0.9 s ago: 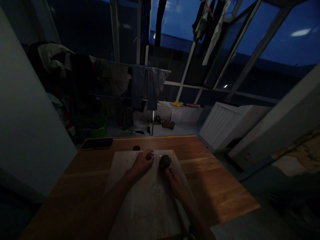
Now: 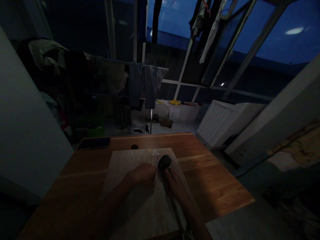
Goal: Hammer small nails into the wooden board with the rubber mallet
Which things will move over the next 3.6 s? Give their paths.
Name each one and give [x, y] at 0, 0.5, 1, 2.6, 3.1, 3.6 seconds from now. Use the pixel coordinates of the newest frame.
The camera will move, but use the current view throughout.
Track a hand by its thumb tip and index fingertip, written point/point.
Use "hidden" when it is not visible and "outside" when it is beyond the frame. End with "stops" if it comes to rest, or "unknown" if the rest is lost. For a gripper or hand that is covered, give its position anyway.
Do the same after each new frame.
rubber mallet: [168, 176] [168, 176] [168, 176] [157, 162] [158, 161] hidden
small nail: [155, 180] [147, 157] stops
left hand: [152, 186]/[151, 185] [144, 160]/[147, 160] [145, 158]/[147, 161] [145, 157]/[149, 155] stops
right hand: [165, 169]/[163, 175] [165, 168]/[162, 174] [165, 169]/[162, 175] [153, 152]/[152, 159] [153, 152]/[151, 159] unknown

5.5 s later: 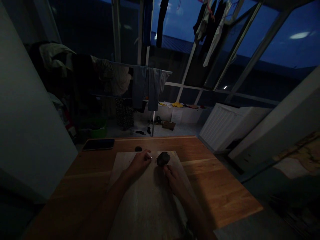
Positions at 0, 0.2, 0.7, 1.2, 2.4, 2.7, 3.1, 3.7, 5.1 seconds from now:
rubber mallet: [167, 173] [170, 179] [170, 179] [170, 179] [170, 180] [170, 180] [170, 179] hidden [170, 179]
left hand: [150, 160]/[152, 153] [150, 159]/[150, 155] [154, 191]/[159, 188] [142, 167]/[147, 166] [140, 160]/[146, 159] [143, 161]/[148, 158] [146, 161]/[147, 156] [146, 160]/[147, 156] [158, 193]/[158, 191]
right hand: [163, 165]/[161, 171] [167, 172]/[165, 176] stops

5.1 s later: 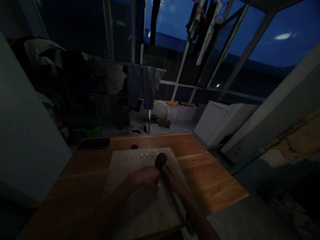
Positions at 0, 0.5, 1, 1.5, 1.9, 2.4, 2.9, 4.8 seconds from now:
small nail: hidden [153, 173] [134, 156] [137, 155] stops
left hand: [155, 189]/[155, 187] [149, 177]/[151, 180] [131, 158]/[133, 159] [134, 158]/[135, 160] [135, 159]/[137, 158] [137, 158]/[138, 155] [138, 158]/[138, 156] [147, 180]/[149, 179]

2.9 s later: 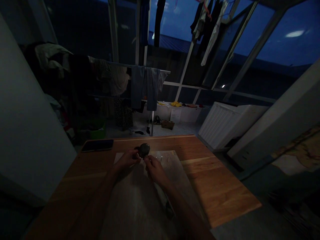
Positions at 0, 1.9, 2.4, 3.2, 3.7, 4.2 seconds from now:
rubber mallet: hidden [168, 179] [167, 179] [168, 179] [155, 171] [145, 166]
left hand: [141, 161]/[141, 159] [151, 183]/[153, 183] [133, 161]/[134, 161] [136, 161]/[138, 158] stops

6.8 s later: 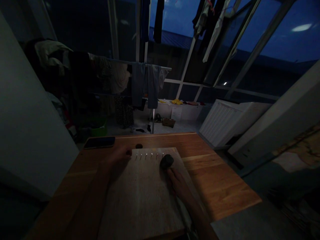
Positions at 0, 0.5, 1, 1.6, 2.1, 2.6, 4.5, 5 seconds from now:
rubber mallet: [170, 176] [170, 175] [158, 170] [140, 162] [136, 163] [141, 165] [234, 176] [234, 176]
wooden board: [150, 191] [150, 191] [150, 191] [150, 191] [150, 191] [150, 191] [162, 180] [189, 166]
small nail: [130, 155] [133, 155] [132, 157] [132, 156] [131, 157] [131, 156] [172, 147] [172, 147]
left hand: [129, 159]/[129, 159] [132, 159]/[134, 155] stops

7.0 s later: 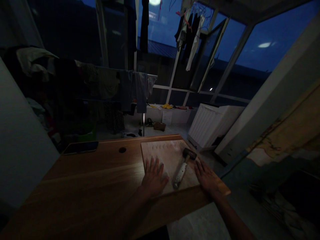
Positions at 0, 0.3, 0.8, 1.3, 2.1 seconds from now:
wooden board: [169, 165] [162, 167] [152, 169] [140, 170] [142, 173]
left hand: [167, 178]/[163, 165] [159, 182]/[155, 168] [141, 168]/[139, 169] [129, 141]/[130, 139] [122, 140]/[123, 143]
right hand: [197, 171]/[194, 162] [191, 174]/[187, 165] [180, 174]/[181, 165] [168, 172]/[171, 165] [167, 133]/[169, 131]

